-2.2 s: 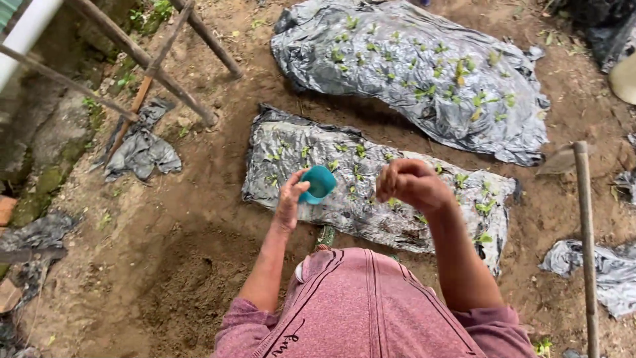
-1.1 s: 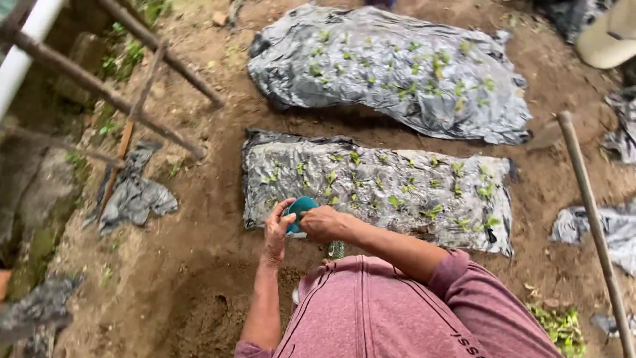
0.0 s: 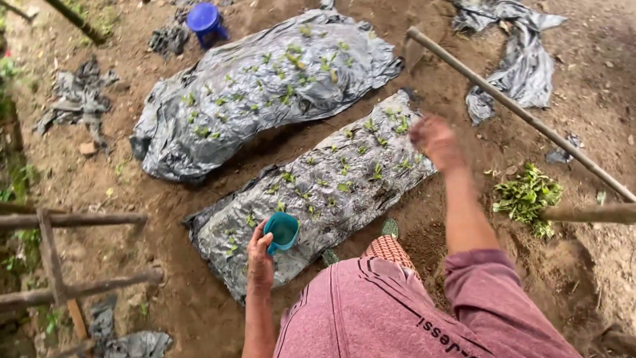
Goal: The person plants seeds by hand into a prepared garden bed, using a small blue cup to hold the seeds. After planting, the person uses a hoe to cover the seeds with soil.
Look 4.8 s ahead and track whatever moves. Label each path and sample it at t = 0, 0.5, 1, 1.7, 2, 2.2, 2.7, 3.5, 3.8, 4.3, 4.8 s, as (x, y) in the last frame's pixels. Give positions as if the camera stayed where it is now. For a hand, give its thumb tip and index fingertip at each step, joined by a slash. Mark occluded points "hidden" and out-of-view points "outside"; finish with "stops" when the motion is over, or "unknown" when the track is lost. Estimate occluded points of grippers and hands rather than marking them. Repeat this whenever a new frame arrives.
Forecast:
small teal-blue cup: (281, 231) (310, 218) (356, 189) (349, 179) (349, 180) (361, 178) (379, 176) (377, 180) (405, 181) (462, 164) (549, 122)
left hand: (270, 234)/(268, 219) (309, 216)/(310, 202) (371, 186)/(372, 173) (367, 174)/(363, 160) (364, 177)/(361, 166) (389, 174)/(385, 162) (391, 171)/(386, 158) (389, 173)/(383, 160) (421, 173)/(412, 154) (482, 140)/(476, 134) (475, 97)/(466, 107)
right hand: (429, 129)/(427, 131) (412, 154)/(404, 153) (381, 211)/(386, 208) (437, 134)/(434, 141) (426, 151)/(422, 134) (404, 188)/(397, 182) (439, 155)/(429, 153) (447, 147)/(444, 141) (440, 196)/(441, 155) (489, 166)/(501, 127) (566, 119)/(589, 88)

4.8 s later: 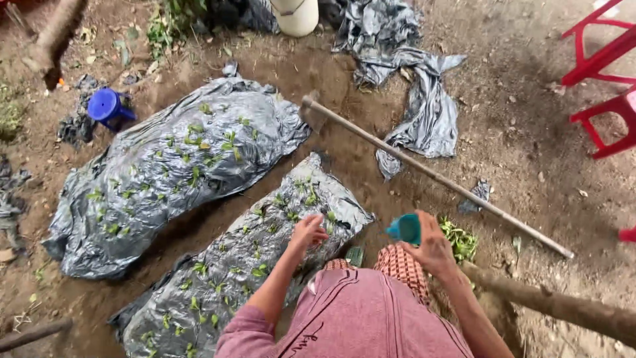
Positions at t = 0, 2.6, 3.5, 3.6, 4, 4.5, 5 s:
small teal-blue cup: (406, 229) outside hidden hidden hidden hidden hidden
long wooden-handled hoe: (433, 174) (433, 174) (363, 158) (365, 155) (346, 102) (332, 54) (319, 64)
left hand: (321, 221)/(322, 224) (306, 130)/(309, 137) (336, 142)/(331, 147) (335, 140)/(329, 145) (342, 149)/(339, 154) (340, 202)/(344, 208) (325, 138)/(322, 143)
right hand: (399, 248)/(417, 214) (370, 83)/(374, 85) (360, 163)/(364, 160) (362, 161)/(365, 158) (358, 119)/(362, 114) (334, 79)/(345, 77) (314, 87)/(312, 90)

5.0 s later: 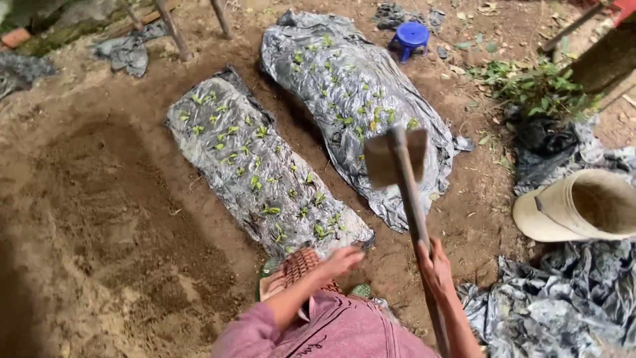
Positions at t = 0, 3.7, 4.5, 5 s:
long wooden-handled hoe: (423, 254) (189, 337) outside outside
left hand: (363, 255)/(363, 250) (256, 169)/(257, 170) (109, 319)/(113, 316) (75, 352)/outside
right hand: (421, 244)/(424, 239) outside unknown

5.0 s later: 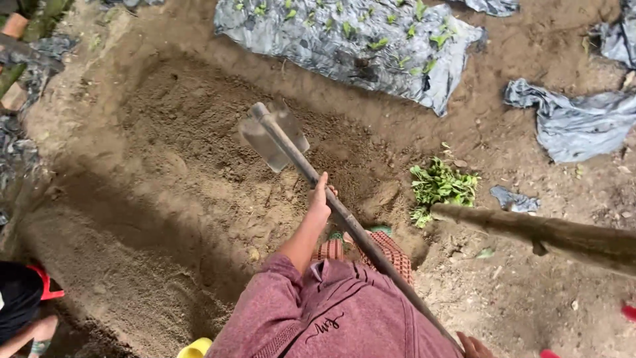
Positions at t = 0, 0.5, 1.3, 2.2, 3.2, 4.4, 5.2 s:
long wooden-handled hoe: (358, 234) (382, 237) (342, 233) (348, 250) (326, 214) (375, 216) (381, 200)
left hand: (327, 173)/(326, 185) (360, 194)/(360, 203) (318, 184)/(317, 192) (312, 186)/(314, 192) (285, 170)/(287, 177) (352, 188)/(355, 192) (357, 170)/(358, 175)
right hand: (451, 350)/(454, 326) (462, 319)/(456, 292) (364, 276)/(369, 256) (359, 282)/(371, 262) (353, 247)/(357, 227) (450, 259)/(459, 243) (414, 241)/(424, 231)

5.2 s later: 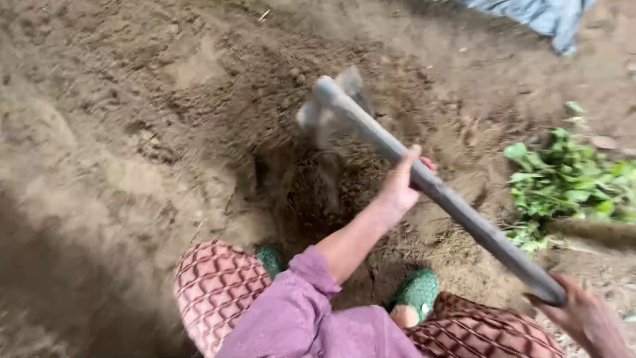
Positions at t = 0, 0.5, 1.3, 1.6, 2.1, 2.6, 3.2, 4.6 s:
long wooden-handled hoe: (462, 214) (471, 215) (438, 197) (428, 209) (397, 171) (395, 203) (409, 184) (390, 159)
left hand: (421, 148)/(420, 159) (386, 115)/(379, 117) (351, 113)/(345, 118) (367, 144)/(374, 160) (328, 99)/(342, 120) (329, 142)/(331, 153) (356, 113)/(362, 125) (280, 20)/(296, 33)
right hand: (530, 301)/(546, 281) (483, 255)/(502, 245) (482, 246)/(497, 215) (489, 274)/(499, 241) (476, 245)/(486, 215) (471, 271)/(478, 240) (475, 266)/(486, 228) (467, 257)/(469, 244)

